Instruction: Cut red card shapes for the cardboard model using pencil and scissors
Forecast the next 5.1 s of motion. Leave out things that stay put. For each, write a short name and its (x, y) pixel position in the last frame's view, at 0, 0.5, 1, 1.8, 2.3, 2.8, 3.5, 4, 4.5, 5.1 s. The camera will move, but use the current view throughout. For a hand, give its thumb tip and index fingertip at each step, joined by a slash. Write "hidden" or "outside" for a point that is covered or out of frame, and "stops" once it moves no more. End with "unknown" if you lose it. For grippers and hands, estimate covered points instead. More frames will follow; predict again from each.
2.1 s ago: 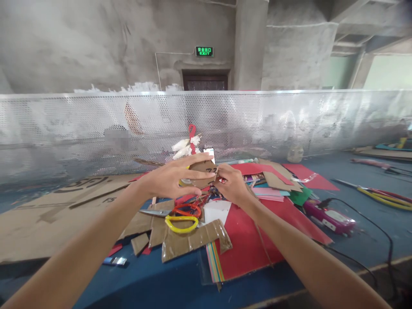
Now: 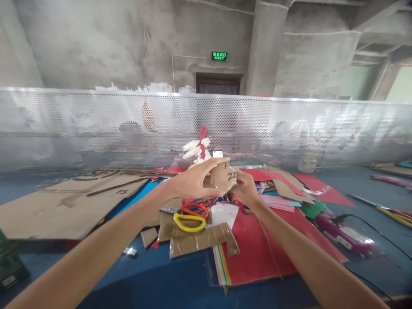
brown cardboard model with hexagonal head and long handle: (221, 178) (222, 177) (220, 176) (213, 183) (212, 185) (196, 169) (200, 178) (201, 181) (201, 181) (215, 171)
left hand: (223, 196)/(230, 160) (223, 195)/(230, 160) (219, 194)/(229, 156) (213, 177)/(225, 164) (215, 176)/(225, 166) (194, 160)/(192, 149) (198, 172)/(200, 166) (199, 173)/(201, 167) (199, 174)/(200, 169) (198, 180)/(206, 162)
right hand: (228, 183)/(224, 185) (228, 183)/(222, 182) (227, 183)/(221, 183) (220, 179)/(223, 184) (219, 179)/(221, 184) (218, 183)/(217, 167) (204, 190)/(203, 178) (205, 189)/(205, 178) (205, 190)/(206, 179) (220, 173)/(218, 170)

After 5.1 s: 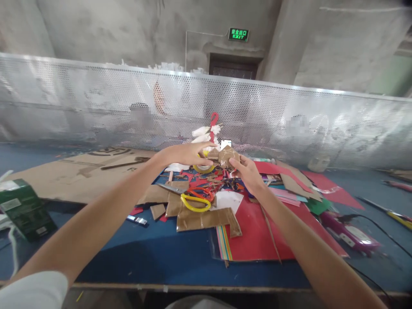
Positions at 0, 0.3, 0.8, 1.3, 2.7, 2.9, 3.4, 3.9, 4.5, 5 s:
brown cardboard model with hexagonal head and long handle: (225, 158) (223, 156) (221, 153) (221, 155) (221, 155) (220, 156) (228, 154) (229, 162) (230, 163) (233, 163)
left hand: (207, 164)/(216, 148) (208, 164)/(216, 158) (211, 162)/(215, 158) (210, 163)/(213, 162) (210, 163)/(214, 161) (209, 163)/(213, 162) (209, 161)/(221, 158) (204, 167)/(219, 168) (221, 165)/(230, 146) (226, 164)/(239, 156)
right hand: (229, 160)/(227, 158) (229, 161)/(229, 158) (227, 162)/(232, 151) (226, 166)/(231, 151) (226, 165)/(231, 154) (225, 164)/(230, 155) (237, 156)/(235, 158) (230, 162)/(228, 163) (225, 171)/(224, 167) (227, 172)/(225, 162)

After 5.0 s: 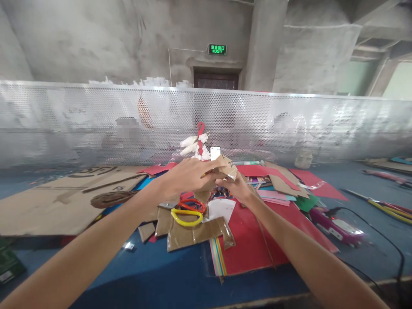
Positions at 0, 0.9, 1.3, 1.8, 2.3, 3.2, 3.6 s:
brown cardboard model with hexagonal head and long handle: (220, 172) (223, 171) (217, 173) (211, 176) (212, 170) (210, 169) (212, 163)
left hand: (213, 173)/(225, 163) (214, 174)/(229, 155) (207, 170)/(226, 162) (206, 171)/(226, 164) (201, 169)/(220, 167) (202, 170)/(218, 161) (199, 167)/(200, 154)
right hand: (215, 181)/(214, 170) (215, 182)/(215, 177) (212, 181)/(211, 177) (210, 180)/(214, 183) (218, 177)/(216, 178) (219, 174)/(214, 174) (213, 160)/(213, 163)

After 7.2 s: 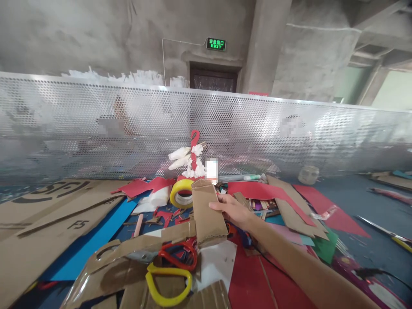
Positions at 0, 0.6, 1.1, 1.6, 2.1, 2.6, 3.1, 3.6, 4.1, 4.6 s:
brown cardboard model with hexagonal head and long handle: (208, 212) (207, 214) (202, 215) (200, 216) (199, 218) (200, 211) (197, 216) (197, 222) (199, 230) (190, 197)
right hand: (209, 206)/(205, 204) (207, 207)/(203, 206) (204, 209)/(200, 205) (203, 212)/(196, 205) (202, 213)/(196, 207) (205, 212)/(199, 204) (213, 197)/(212, 188) (212, 199)/(209, 191) (208, 202)/(204, 194) (201, 235)/(202, 186)

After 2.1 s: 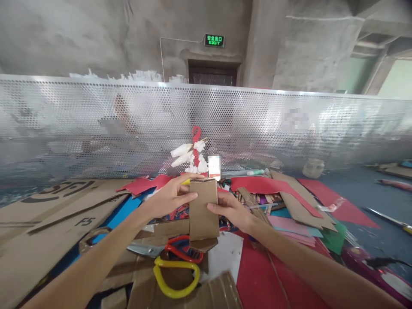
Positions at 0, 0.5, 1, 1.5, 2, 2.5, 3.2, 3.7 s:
brown cardboard model with hexagonal head and long handle: (203, 211) (205, 204) (201, 209) (202, 215) (204, 223) (194, 191) (200, 188) (198, 192)
left hand: (198, 194)/(203, 179) (199, 195)/(204, 175) (198, 198)/(205, 176) (198, 200)/(205, 183) (200, 204)/(205, 186) (188, 180)/(183, 166) (191, 177)/(187, 160) (191, 179)/(185, 168)
right hand: (207, 206)/(200, 201) (210, 205)/(203, 198) (218, 190)/(216, 181) (216, 191)/(213, 184) (212, 195)/(208, 188) (206, 227)/(206, 179) (212, 215)/(208, 183) (207, 220)/(207, 182)

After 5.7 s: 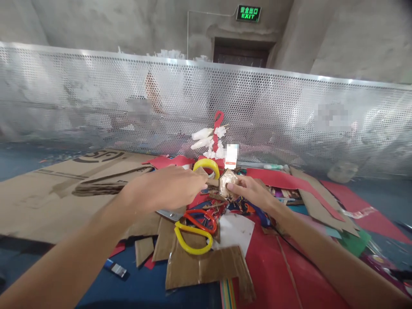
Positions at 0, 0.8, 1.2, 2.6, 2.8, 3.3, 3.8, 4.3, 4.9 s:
brown cardboard model with hexagonal head and long handle: (227, 185) (228, 184) (224, 175) (219, 179) (225, 178) (226, 180) (222, 181) (222, 179) (235, 179)
right hand: (225, 185)/(226, 190) (225, 187)/(223, 186) (242, 168)/(226, 173) (232, 173)/(236, 175) (231, 174)/(230, 174) (229, 177)/(226, 177) (224, 185)/(223, 186) (227, 186)/(225, 188) (235, 184)/(228, 182)

